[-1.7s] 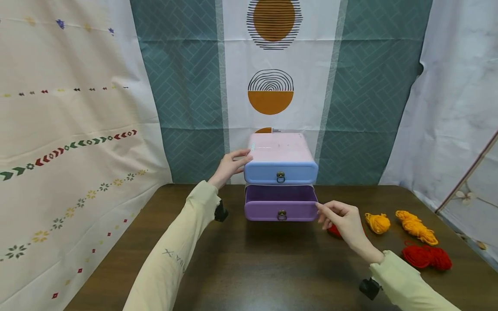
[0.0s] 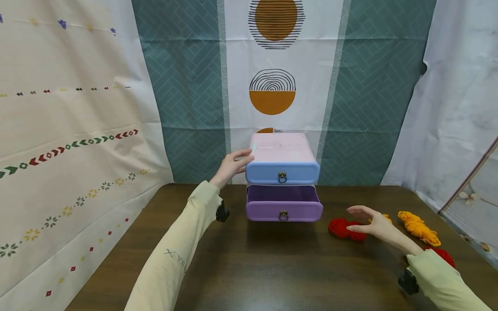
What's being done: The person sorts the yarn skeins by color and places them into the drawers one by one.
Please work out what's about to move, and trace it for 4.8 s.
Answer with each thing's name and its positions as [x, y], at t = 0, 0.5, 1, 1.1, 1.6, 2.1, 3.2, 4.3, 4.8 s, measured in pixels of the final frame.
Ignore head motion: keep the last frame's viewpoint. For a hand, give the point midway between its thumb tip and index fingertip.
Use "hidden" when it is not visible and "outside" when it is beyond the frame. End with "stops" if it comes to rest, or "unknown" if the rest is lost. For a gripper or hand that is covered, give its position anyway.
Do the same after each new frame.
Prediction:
red yarn skein: [346, 230] [346, 230] [346, 229] [346, 229] [347, 227] [349, 208] [324, 188] [278, 187] [273, 188]
right hand: [348, 219] [347, 225] [347, 229] [347, 229] [349, 224] [353, 207] [328, 186] [281, 186] [274, 187]

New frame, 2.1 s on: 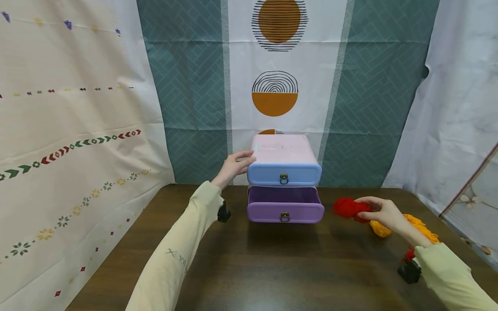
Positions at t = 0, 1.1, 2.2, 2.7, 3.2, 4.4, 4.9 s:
red yarn skein: [352, 209] [326, 189] [281, 188] [275, 189] [271, 200] stops
right hand: [355, 209] [330, 187] [284, 187] [276, 187] [272, 190] [306, 192] [332, 197]

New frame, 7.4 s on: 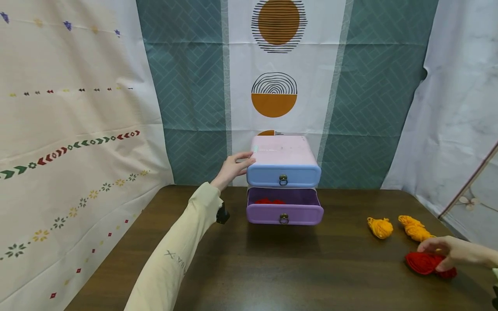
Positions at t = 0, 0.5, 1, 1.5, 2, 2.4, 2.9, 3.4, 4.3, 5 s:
red yarn skein: [432, 267] [429, 267] [411, 251] [390, 238] [363, 218] [348, 209] [333, 198] [318, 190] [302, 192] [299, 202]

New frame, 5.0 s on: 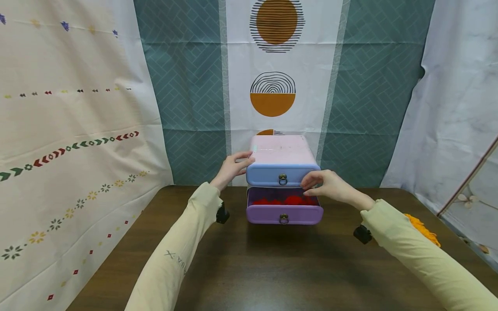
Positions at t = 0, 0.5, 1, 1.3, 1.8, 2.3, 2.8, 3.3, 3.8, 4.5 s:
right hand: [301, 190] [303, 188] [303, 187] [302, 190] [298, 201] [294, 214] [289, 221] [287, 222] [286, 220] [285, 212]

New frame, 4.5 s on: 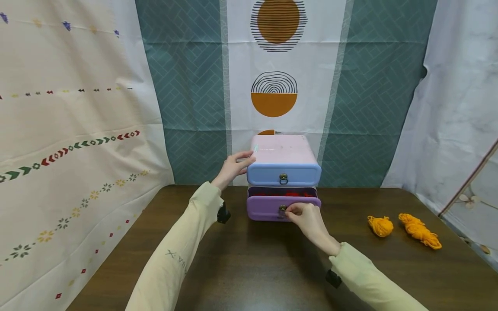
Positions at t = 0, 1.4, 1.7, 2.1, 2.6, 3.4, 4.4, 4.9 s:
purple drawer with ring pull: [284, 205] [282, 194] stops
right hand: [284, 213] [282, 202] [282, 202] [284, 208] [282, 214] [281, 217] [280, 219] [281, 222]

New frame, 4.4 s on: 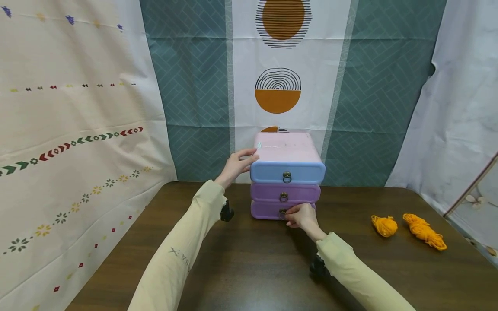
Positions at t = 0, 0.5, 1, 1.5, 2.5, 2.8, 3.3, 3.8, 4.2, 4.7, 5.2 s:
purple drawer with ring pull: [283, 211] [284, 213] [284, 216] [284, 220] [285, 223] [284, 224] stops
right hand: [284, 216] [284, 219] [285, 223] [286, 228] [286, 232] [286, 233] [286, 237] [287, 237] [291, 236] [303, 221] [317, 209]

